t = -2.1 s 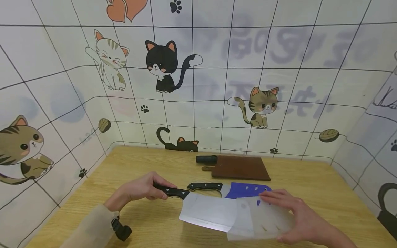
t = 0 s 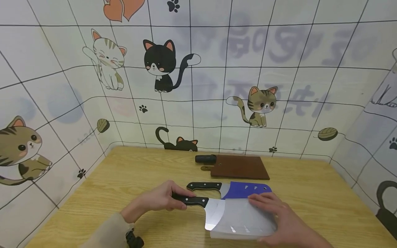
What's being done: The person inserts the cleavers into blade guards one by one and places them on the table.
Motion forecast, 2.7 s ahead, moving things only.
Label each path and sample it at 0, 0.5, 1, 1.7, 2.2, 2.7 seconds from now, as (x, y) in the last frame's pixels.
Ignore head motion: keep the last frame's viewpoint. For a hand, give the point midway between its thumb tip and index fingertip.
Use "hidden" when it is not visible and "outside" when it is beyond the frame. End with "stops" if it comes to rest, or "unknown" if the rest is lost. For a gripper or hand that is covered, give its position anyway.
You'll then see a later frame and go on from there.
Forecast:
steel cleaver with black handle: (217, 211) (220, 207) (221, 210) (223, 221) (226, 223) (226, 222)
translucent white blade guard: (245, 219) (244, 216) (246, 219) (247, 230) (250, 233) (250, 232)
left hand: (193, 204) (199, 204) (203, 207) (199, 218) stops
right hand: (253, 218) (250, 217) (253, 220) (254, 232) (256, 235) (257, 235)

